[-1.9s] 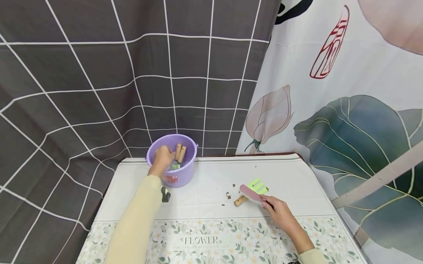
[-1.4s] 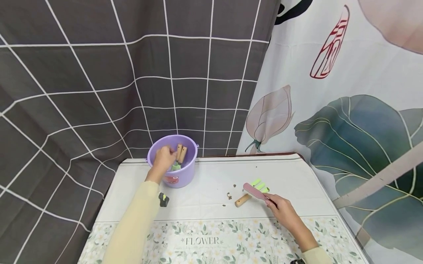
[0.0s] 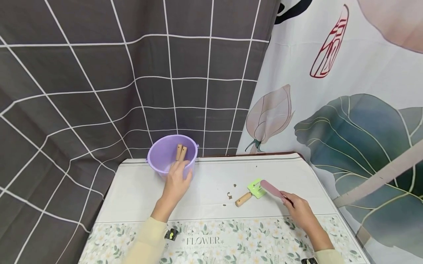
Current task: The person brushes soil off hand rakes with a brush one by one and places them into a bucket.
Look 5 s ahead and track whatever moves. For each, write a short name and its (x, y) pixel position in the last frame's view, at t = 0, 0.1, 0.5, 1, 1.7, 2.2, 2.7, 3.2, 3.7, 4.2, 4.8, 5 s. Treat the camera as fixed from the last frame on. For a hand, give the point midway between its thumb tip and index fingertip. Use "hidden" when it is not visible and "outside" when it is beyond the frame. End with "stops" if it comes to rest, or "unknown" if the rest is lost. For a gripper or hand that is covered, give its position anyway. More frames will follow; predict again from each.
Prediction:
pink cleaning brush: (273, 190) (274, 190) (275, 190) (278, 191) (272, 196) (275, 199) (277, 195) (277, 196) (273, 196) (269, 189) (257, 184) (253, 181)
green hand fork rake with wooden handle: (254, 191) (254, 191) (254, 191) (254, 191) (254, 191) (253, 191) (254, 191) (253, 191) (249, 190) (243, 184) (233, 179) (231, 179)
left hand: (193, 167) (195, 169) (209, 178) (225, 187) (243, 197) (247, 202) (246, 201) (246, 196) (243, 198) (241, 192) (235, 190) (234, 191)
right hand: (286, 197) (287, 197) (289, 198) (290, 199) (285, 203) (287, 207) (290, 203) (289, 205) (286, 203) (281, 196) (270, 189) (265, 186)

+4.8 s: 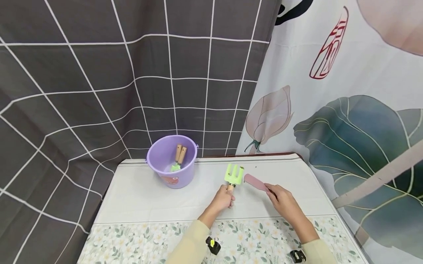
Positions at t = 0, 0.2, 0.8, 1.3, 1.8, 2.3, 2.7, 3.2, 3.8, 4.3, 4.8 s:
pink cleaning brush: (257, 184) (253, 182) (242, 182) (241, 180) (242, 172) (243, 168) (246, 165) (236, 182) (235, 180) (236, 174) (240, 168)
right hand: (270, 189) (265, 187) (253, 186) (251, 184) (252, 176) (254, 172) (257, 170) (247, 184) (245, 183) (246, 177) (250, 172)

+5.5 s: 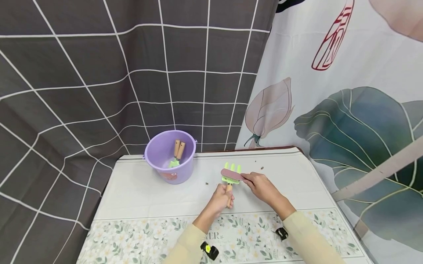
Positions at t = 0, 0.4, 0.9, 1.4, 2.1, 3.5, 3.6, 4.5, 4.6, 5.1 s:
pink cleaning brush: (234, 176) (236, 171) (240, 164) (237, 178) (241, 166) (242, 167) (243, 166) (246, 166) (246, 166) (245, 170)
right hand: (245, 178) (247, 174) (250, 168) (248, 180) (252, 170) (253, 170) (255, 169) (258, 170) (257, 171) (257, 175)

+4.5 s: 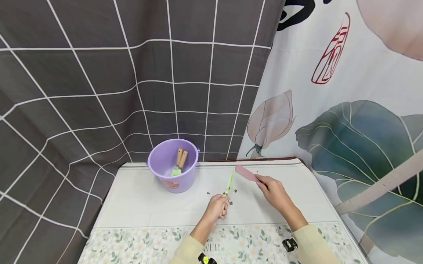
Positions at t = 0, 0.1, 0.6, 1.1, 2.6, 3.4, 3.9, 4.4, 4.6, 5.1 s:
pink cleaning brush: (248, 175) (248, 175) (247, 179) (245, 185) (241, 180) (236, 187) (240, 182) (243, 175) (245, 173) (236, 182)
right hand: (260, 179) (259, 180) (259, 185) (256, 189) (252, 185) (248, 189) (251, 186) (254, 180) (255, 177) (246, 185)

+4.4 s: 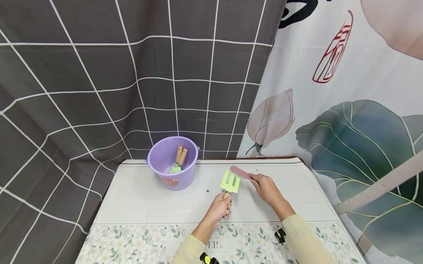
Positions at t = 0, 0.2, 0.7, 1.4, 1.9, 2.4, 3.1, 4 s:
pink cleaning brush: (243, 174) (244, 172) (235, 181) (236, 174) (239, 168) (234, 176) (238, 172) (243, 175)
right hand: (253, 178) (254, 176) (246, 184) (247, 177) (249, 172) (245, 179) (249, 176) (253, 180)

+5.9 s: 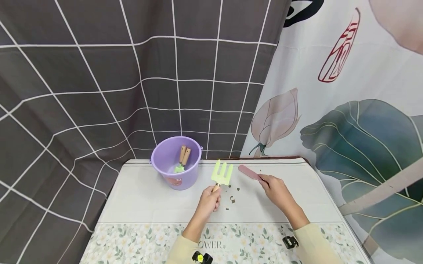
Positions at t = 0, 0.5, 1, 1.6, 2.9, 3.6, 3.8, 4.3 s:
pink cleaning brush: (251, 174) (252, 186) (252, 191) (253, 194) (253, 200) (254, 200) (255, 200) (257, 197)
green hand fork rake with wooden handle: (221, 179) (208, 171) (186, 162) (174, 162) (174, 168) hidden hidden hidden
left hand: (225, 190) (210, 184) (185, 174) (170, 167) (174, 164) (178, 165) (177, 163) (175, 158)
right hand: (263, 179) (265, 191) (265, 197) (266, 200) (265, 206) (266, 207) (267, 206) (270, 204)

